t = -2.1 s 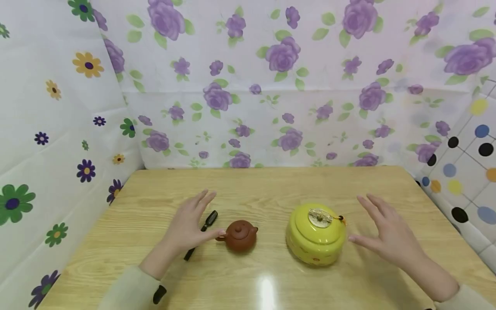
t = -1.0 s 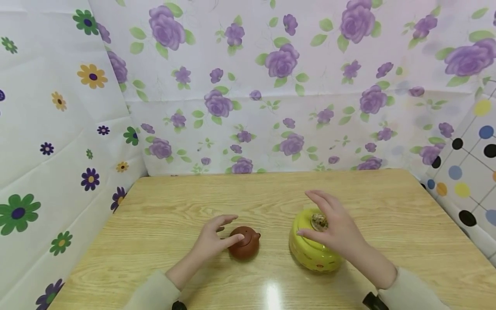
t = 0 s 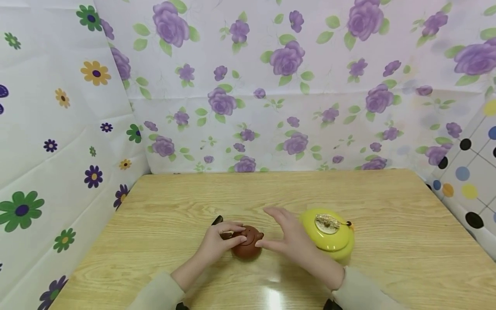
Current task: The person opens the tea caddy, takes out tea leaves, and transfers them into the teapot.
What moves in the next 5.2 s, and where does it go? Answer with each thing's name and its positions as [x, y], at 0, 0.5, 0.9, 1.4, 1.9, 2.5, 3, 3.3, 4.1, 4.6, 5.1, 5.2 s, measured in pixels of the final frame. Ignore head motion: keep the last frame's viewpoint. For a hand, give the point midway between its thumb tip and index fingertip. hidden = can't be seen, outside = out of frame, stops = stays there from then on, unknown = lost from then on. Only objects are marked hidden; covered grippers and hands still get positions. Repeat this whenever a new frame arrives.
small brown clay teapot lid: [246, 235] [247, 235] [247, 235] [247, 235] [245, 233] [242, 237] [246, 258] [250, 274] [253, 295] stops
right hand: [256, 223] [250, 231] [248, 233] [248, 234] [248, 235] [248, 235] [249, 234] [248, 235] [248, 235] [247, 235] [247, 231] [248, 229]

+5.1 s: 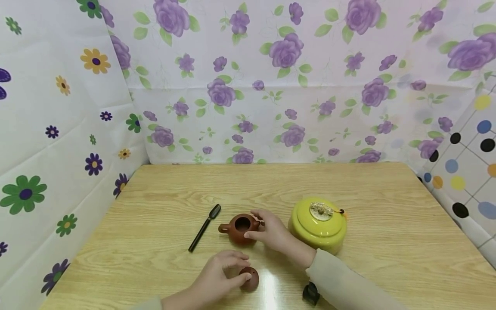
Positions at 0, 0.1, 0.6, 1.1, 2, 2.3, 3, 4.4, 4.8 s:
left hand: [250, 268] [250, 265] [254, 239] [269, 221] [297, 208] [298, 209] [300, 214] stops
right hand: [245, 219] [245, 217] [256, 206] [279, 196] [314, 205] stops

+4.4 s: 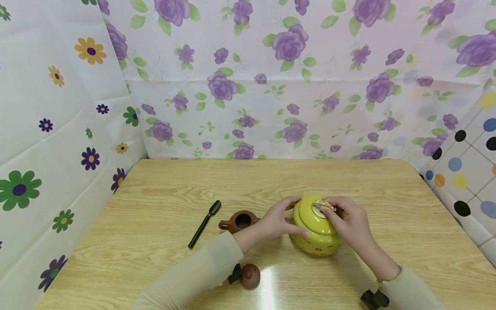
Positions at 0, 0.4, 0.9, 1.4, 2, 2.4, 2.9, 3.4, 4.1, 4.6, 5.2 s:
yellow tea caddy lid with tassel: [321, 214] [321, 214] [321, 213] [326, 207] [352, 212] [371, 226] [378, 245] [375, 253] [373, 255] stops
left hand: [301, 211] [301, 212] [301, 211] [301, 212] [301, 211] [301, 211] [301, 211] [302, 211] [301, 211] [301, 211] [284, 203]
right hand: [318, 206] [317, 205] [318, 204] [327, 198] [355, 203] [374, 217] [379, 234] [373, 242] [369, 244] [366, 239] [353, 220]

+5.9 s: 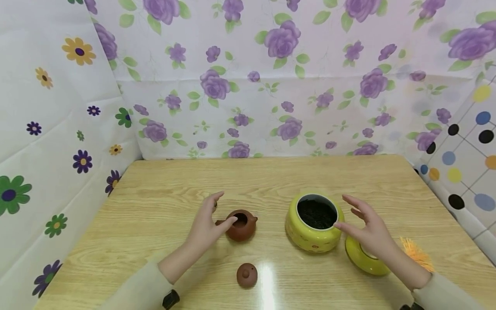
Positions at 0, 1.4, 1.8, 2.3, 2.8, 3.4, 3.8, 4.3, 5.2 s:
dark long-handled tea scoop: hidden [200, 223] [200, 222] [202, 224] [200, 222] [199, 216] [197, 207] [201, 199] [219, 189]
left hand: [228, 204] [199, 225] [196, 229] [195, 233] [193, 230] [191, 219] [189, 211] [191, 201] [208, 187]
right hand: [333, 208] [328, 215] stops

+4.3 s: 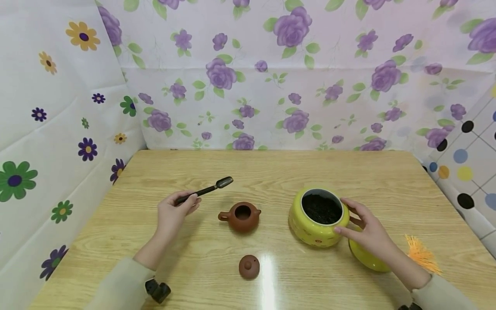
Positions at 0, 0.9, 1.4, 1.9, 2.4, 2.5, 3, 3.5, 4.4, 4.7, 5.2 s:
dark long-handled tea scoop: [205, 191] [223, 182] [234, 179] [251, 179] [268, 180] [273, 180] [295, 187] [304, 192] [311, 197] [314, 199] [316, 202]
left hand: [195, 193] [212, 180] [222, 174] [238, 173] [256, 174] [260, 174] [283, 177] [293, 178] [304, 188] [307, 192] [311, 197]

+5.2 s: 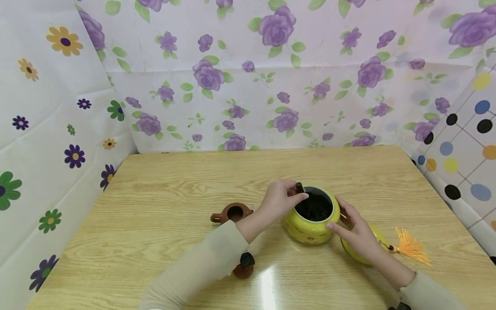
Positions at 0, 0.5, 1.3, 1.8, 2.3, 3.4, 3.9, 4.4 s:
dark long-handled tea scoop: [306, 200] [303, 199] [302, 198] [298, 196] [295, 194] [287, 193] [275, 193] [256, 194]
scoopful of dark tea leaves: hidden hidden [316, 214] [315, 212] [315, 209] [309, 207] [296, 208] [276, 206]
left hand: [301, 195] [299, 193] [294, 189] [289, 187] [284, 183] [274, 181] [260, 182] [240, 183]

